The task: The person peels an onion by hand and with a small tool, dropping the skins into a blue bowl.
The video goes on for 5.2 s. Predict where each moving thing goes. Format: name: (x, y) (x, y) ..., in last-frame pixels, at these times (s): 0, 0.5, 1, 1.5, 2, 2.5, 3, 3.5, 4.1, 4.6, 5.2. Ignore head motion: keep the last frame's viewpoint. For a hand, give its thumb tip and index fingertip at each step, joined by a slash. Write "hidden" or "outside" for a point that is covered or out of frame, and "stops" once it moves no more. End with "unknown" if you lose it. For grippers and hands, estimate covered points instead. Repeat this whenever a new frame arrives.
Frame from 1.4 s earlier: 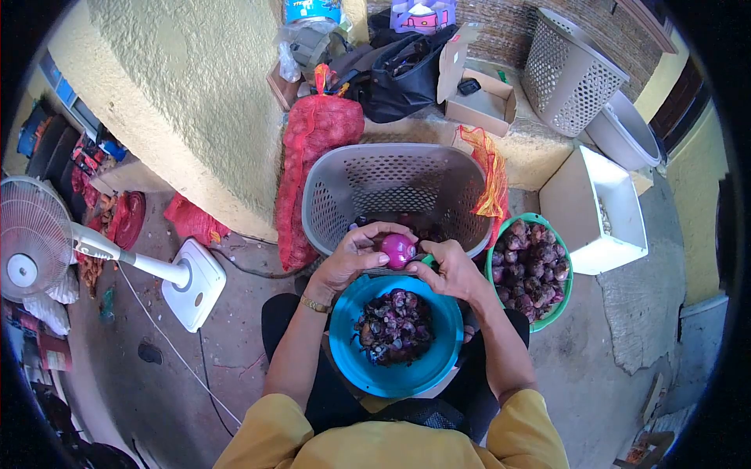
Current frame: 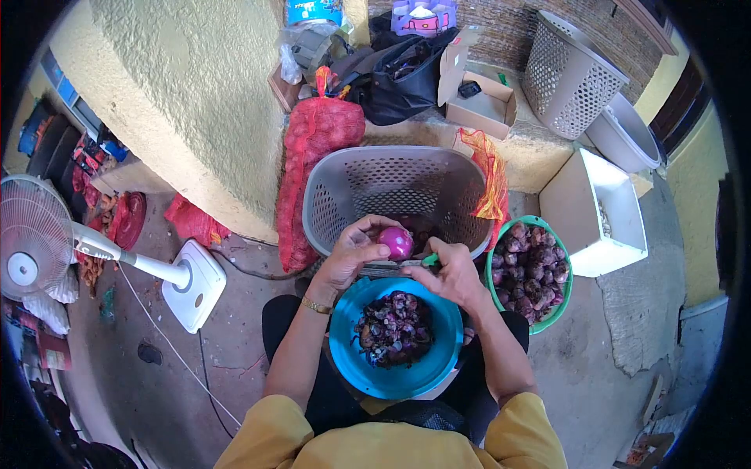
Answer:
purple onion: (395, 244) (398, 238) (399, 238) (399, 235) (382, 223) (386, 232) (393, 254) (392, 258) (393, 262) (391, 259) (387, 252)
small green-handled knife: (427, 260) (431, 249) (434, 250) (427, 244) (437, 261) (418, 280) (421, 262) (418, 264) (416, 268) (415, 273) (413, 290)
left hand: (390, 249)/(396, 225) (392, 240)/(397, 223) (403, 245)/(394, 225) (405, 244)/(393, 229) (375, 221)/(381, 210) (369, 221)/(384, 211) (396, 240)/(405, 241) (402, 247)/(407, 247) (402, 252)/(408, 250) (398, 243)/(401, 244) (390, 234)/(397, 237)
right hand: (403, 277)/(428, 263) (406, 262)/(428, 249) (416, 248)/(418, 230) (413, 244)/(417, 232) (419, 270)/(422, 265) (407, 296)/(408, 280) (399, 281)/(417, 263) (397, 284)/(414, 264) (398, 282)/(418, 273) (396, 283)/(412, 274) (406, 301)/(408, 291)

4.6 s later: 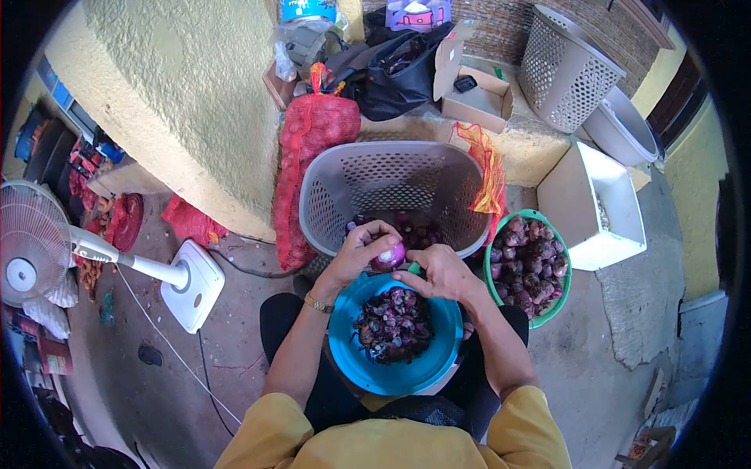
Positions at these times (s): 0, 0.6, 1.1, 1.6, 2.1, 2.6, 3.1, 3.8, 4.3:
small green-handled knife: (413, 269) (412, 286) (419, 259) (417, 262) (416, 266) (414, 275) (416, 269) stops
left hand: (396, 238)/(398, 239) (387, 229)/(394, 233) (397, 240)/(403, 241) (399, 244)/(404, 244) (398, 244)/(404, 246) (391, 232)/(400, 237) (386, 225)/(401, 234) (393, 233)/(406, 241) (394, 235)/(406, 245)
right hand: (394, 279)/(410, 269) (405, 297)/(406, 287) (396, 282)/(424, 266) (397, 284)/(420, 267) (396, 284)/(413, 271) (396, 290)/(419, 276) (399, 288)/(424, 271) (396, 279)/(416, 263) (394, 280)/(412, 269)

